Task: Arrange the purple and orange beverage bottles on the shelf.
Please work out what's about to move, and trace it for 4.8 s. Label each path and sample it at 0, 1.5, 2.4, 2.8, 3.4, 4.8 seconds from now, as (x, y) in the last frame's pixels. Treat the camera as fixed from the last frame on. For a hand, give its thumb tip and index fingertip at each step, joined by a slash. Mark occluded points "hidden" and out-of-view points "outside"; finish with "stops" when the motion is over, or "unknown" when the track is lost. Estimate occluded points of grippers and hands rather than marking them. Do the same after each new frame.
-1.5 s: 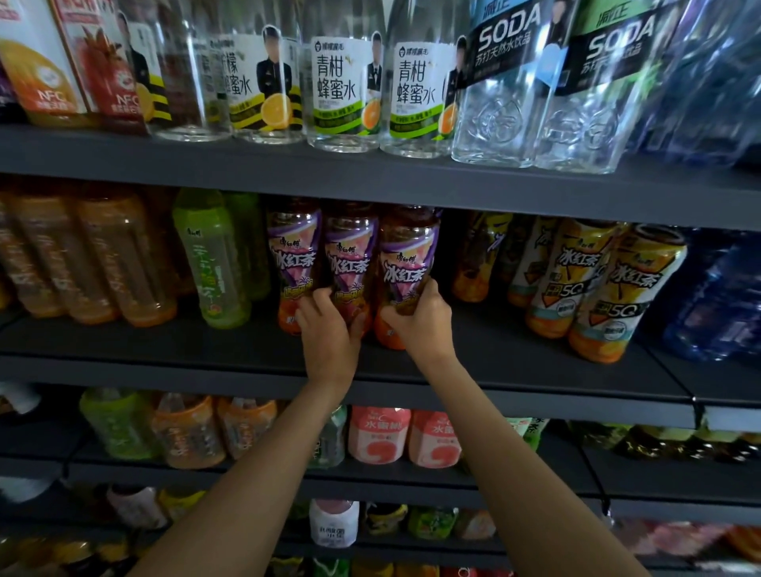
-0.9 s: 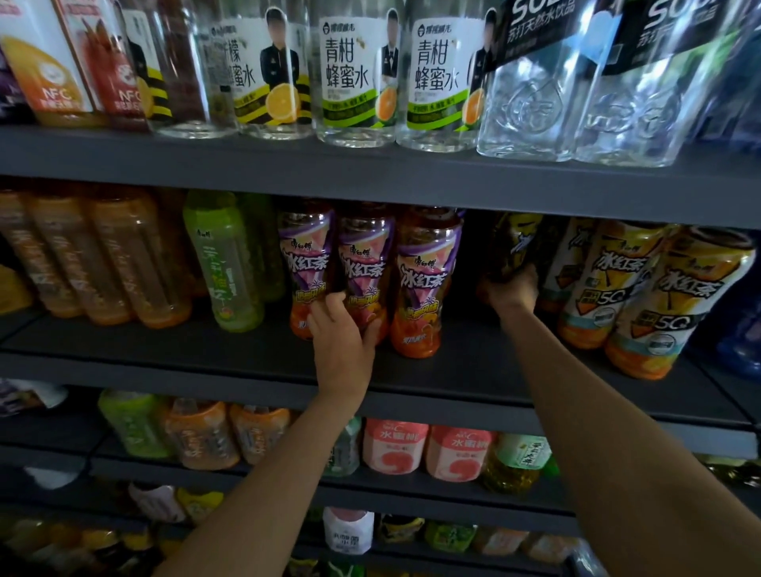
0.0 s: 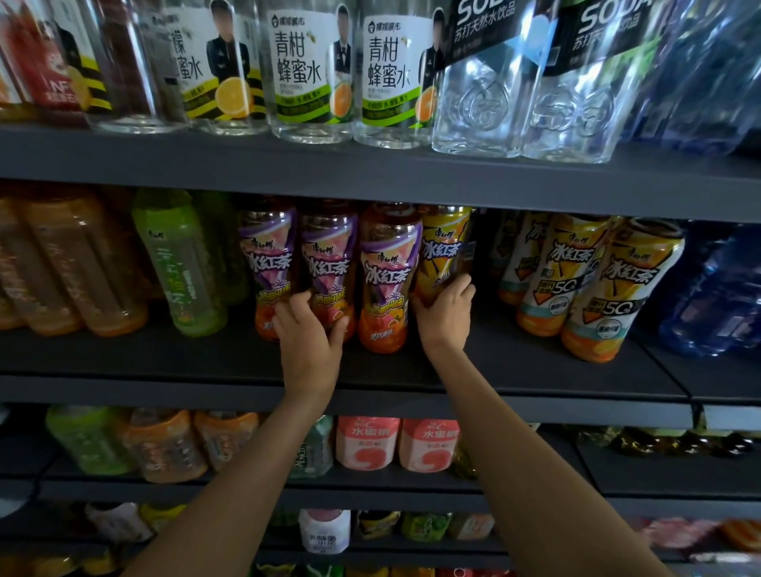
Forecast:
purple-label iced tea bottle: (388, 277) (351, 292) (393, 280) (402, 280) (399, 281) (396, 273)
yellow-label iced tea bottle: (441, 256) (486, 259) stops
left hand: (343, 317)/(308, 292) (371, 339)/(326, 315) (407, 328)/(367, 303) (345, 316)/(308, 289) (351, 301)/(309, 277) (295, 321)/(257, 301)
right hand: (410, 294)/(455, 279) (375, 283)/(397, 266) (410, 287)/(402, 290) (385, 305)/(410, 275) (390, 304)/(411, 271) (342, 303)/(359, 309)

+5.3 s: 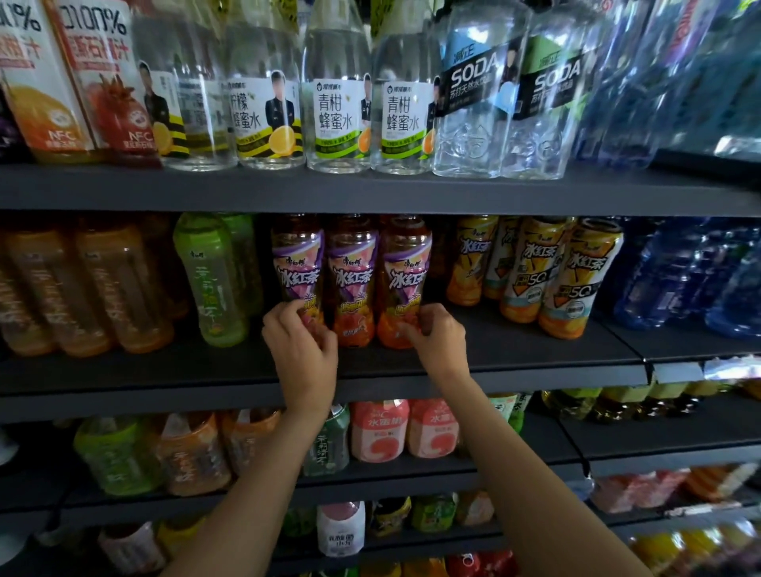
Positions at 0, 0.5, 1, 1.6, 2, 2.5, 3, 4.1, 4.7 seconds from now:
yellow-label iced tea bottle: (471, 261) (476, 263) (472, 270) (452, 284) (457, 281) (458, 279) (445, 284) (458, 276) (465, 280)
yellow-label iced tea bottle: hidden hidden hidden (456, 250) (457, 251) (446, 246) (462, 265) hidden hidden
left hand: (324, 328)/(304, 304) (466, 306)/(454, 282) (470, 293)/(436, 276) (469, 301)/(443, 308) (475, 306)/(448, 311) (479, 306)/(446, 315) (459, 314)/(430, 307) (458, 325)/(435, 295) (521, 313)/(504, 284)
right hand: (399, 321)/(418, 314) (467, 297)/(489, 278) (466, 300)/(479, 286) (444, 261)/(452, 253) (460, 274)/(467, 264) (434, 275)/(448, 265) (455, 301)/(455, 284) (449, 314)/(458, 281) (563, 288)/(588, 283)

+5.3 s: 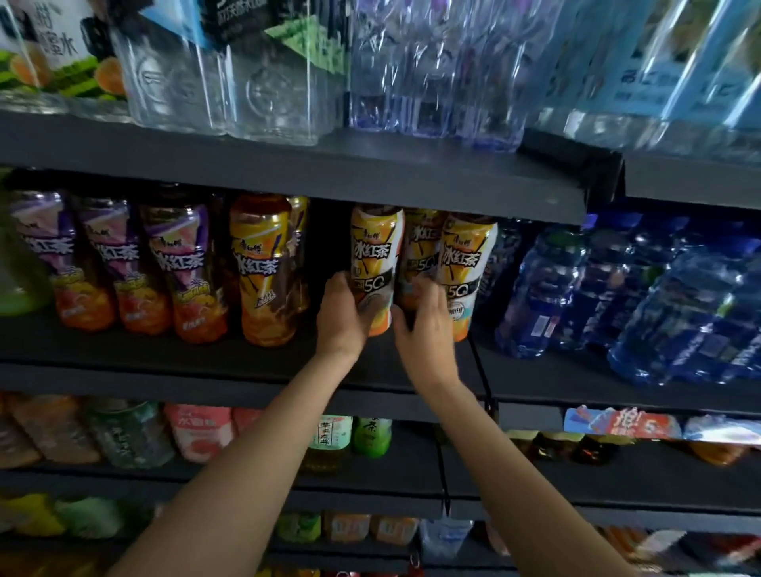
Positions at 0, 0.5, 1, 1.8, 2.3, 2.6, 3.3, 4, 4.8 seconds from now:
orange and white iced tea bottle: (375, 269) (332, 281) (330, 280) (361, 277) (368, 275) (368, 274) (362, 259) (356, 243) (369, 268)
orange and white iced tea bottle: (463, 276) (463, 276) (463, 276) (459, 280) (428, 282) (427, 285) (364, 297) (384, 300) (427, 280)
left hand: (382, 294)/(353, 276) (344, 308)/(311, 287) (340, 309)/(306, 280) (364, 304)/(340, 280) (377, 303)/(342, 284) (375, 298)/(338, 281) (380, 318)/(354, 282) (399, 318)/(373, 284) (385, 318)/(350, 299)
right hand: (398, 303)/(411, 282) (378, 271)/(391, 257) (376, 274)/(388, 260) (432, 292)/(469, 284) (397, 302)/(442, 296) (397, 309)/(438, 294) (412, 275)/(450, 265) (418, 316)/(440, 287) (400, 321)/(438, 299)

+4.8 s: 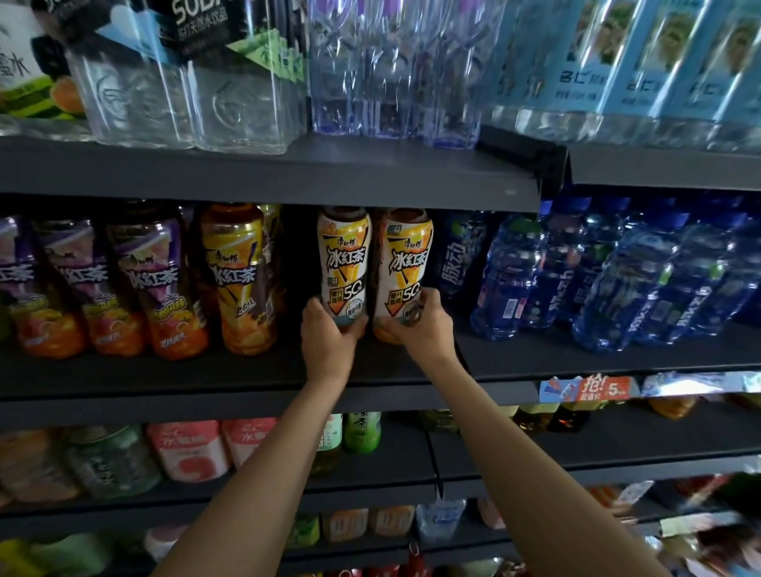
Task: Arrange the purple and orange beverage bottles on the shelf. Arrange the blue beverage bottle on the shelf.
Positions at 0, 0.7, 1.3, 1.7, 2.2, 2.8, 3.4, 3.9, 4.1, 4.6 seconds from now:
blue drink bottle with peach label: (459, 258) (459, 258) (471, 242) (476, 248) (506, 266) (493, 258) (503, 257) (513, 257) (524, 252) (524, 252)
blue drink bottle with peach label: (510, 272) (518, 268) (566, 277) (572, 277) (590, 258) (555, 255) (563, 254) (658, 252) stops
blue drink bottle with lime label: (625, 283) (625, 283) (625, 283) (625, 283) (625, 283) (625, 283) (625, 283) (633, 278) (611, 281) (499, 282)
left hand: (366, 316)/(328, 300) (417, 318)/(409, 287) (476, 286)/(452, 258) (466, 301)/(453, 262) (511, 316)/(462, 273) (483, 300)/(450, 258) (487, 304)/(458, 266) (480, 311)/(452, 271) (507, 328)/(484, 282) (531, 341)/(485, 290)
right hand: (380, 317)/(414, 292) (492, 292)/(543, 280) (522, 305)/(569, 283) (518, 305)/(566, 285) (530, 313)/(543, 276) (502, 290)/(546, 279) (509, 296)/(544, 270) (626, 266)/(689, 236) (595, 305)/(640, 282) (504, 313)/(531, 276)

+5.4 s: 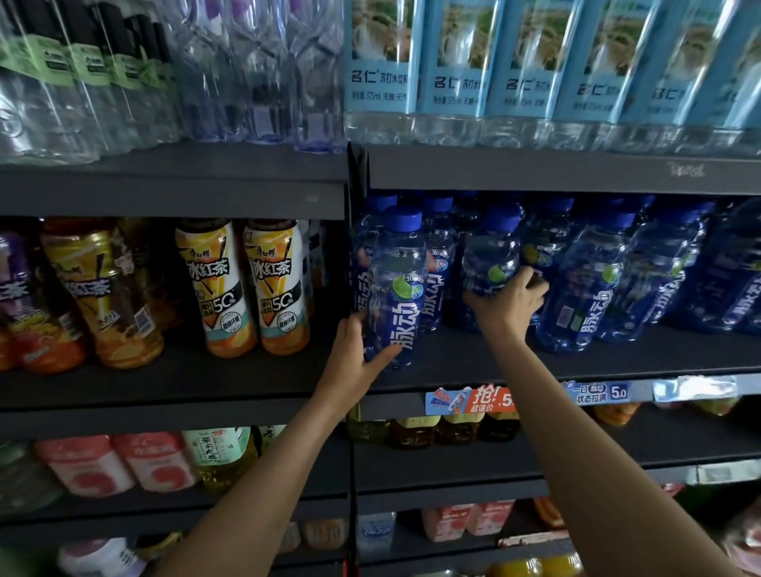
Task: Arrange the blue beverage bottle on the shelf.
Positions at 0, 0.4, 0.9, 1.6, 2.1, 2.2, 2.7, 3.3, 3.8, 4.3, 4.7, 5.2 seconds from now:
blue drink bottle with lime label: (491, 269) (464, 289) (452, 289) (456, 288) (456, 288) (456, 288) (456, 288) (456, 288) (457, 281) (455, 284) (460, 286) (454, 285)
blue drink bottle with lemon label: (543, 252) (543, 252) (543, 252) (543, 252) (525, 259) (525, 259) (509, 277) (510, 270) (510, 270) (523, 270) (527, 270) (555, 271)
blue drink bottle with lime label: (586, 282) (586, 282) (586, 282) (594, 281) (608, 280) (611, 280) (626, 279) (591, 267) (582, 266) (679, 265) (705, 266) (705, 266)
left hand: (399, 345)/(372, 310) (400, 344)/(376, 312) (395, 346)/(370, 314) (550, 302)/(526, 271) (542, 293)/(505, 268) (540, 298)/(506, 271) (533, 307)/(479, 290) (516, 318)/(500, 289) (474, 302)/(460, 275) (471, 308)/(461, 277) (483, 303)/(458, 276) (472, 306)/(457, 276)
right hand: (466, 292)/(515, 274) (445, 318)/(485, 289) (426, 318)/(470, 289) (559, 313)/(595, 290) (560, 317)/(592, 298) (560, 318)/(591, 298) (560, 320)/(591, 298) (508, 302)/(541, 289) (494, 296)/(530, 281) (490, 270)/(516, 227) (463, 259)/(500, 223) (474, 269)/(504, 211)

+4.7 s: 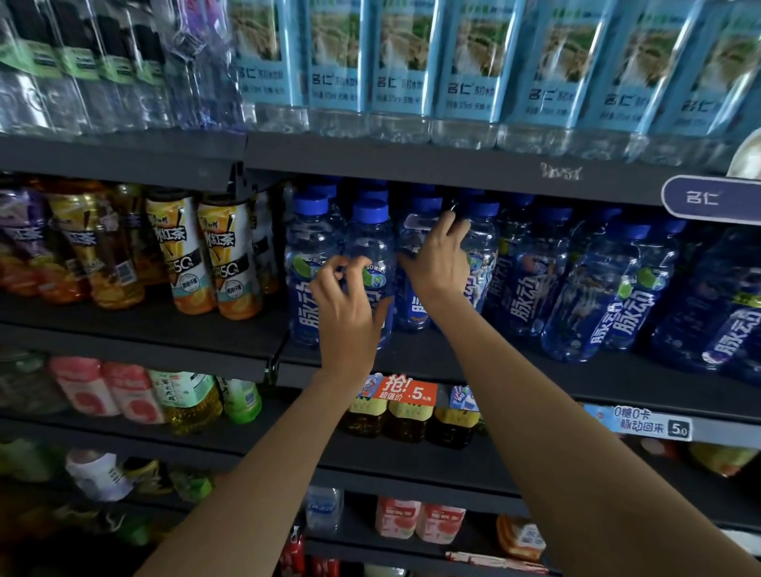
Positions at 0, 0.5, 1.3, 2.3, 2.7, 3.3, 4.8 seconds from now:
blue drink bottle with lemon label: (417, 262) (413, 259) (423, 245) (423, 245) hidden hidden hidden
blue drink bottle with peach label: (535, 274) (535, 274) (538, 270) (435, 287) (424, 286) (425, 281) (417, 283)
blue drink bottle with lime label: (594, 293) (594, 293) (594, 293) (594, 293) (594, 293) (572, 297) (491, 284)
left hand: (393, 292)/(368, 263) (389, 296)/(368, 264) (406, 291)/(383, 262) (383, 312)/(377, 280) (386, 308)/(376, 275) (444, 297)/(427, 247) (519, 332)/(520, 297)
right hand: (397, 252)/(440, 222) (407, 263)/(444, 210) (473, 286)/(511, 261) (419, 283)/(462, 228) (423, 269)/(476, 226) (543, 300)/(600, 291) (603, 307)/(639, 301)

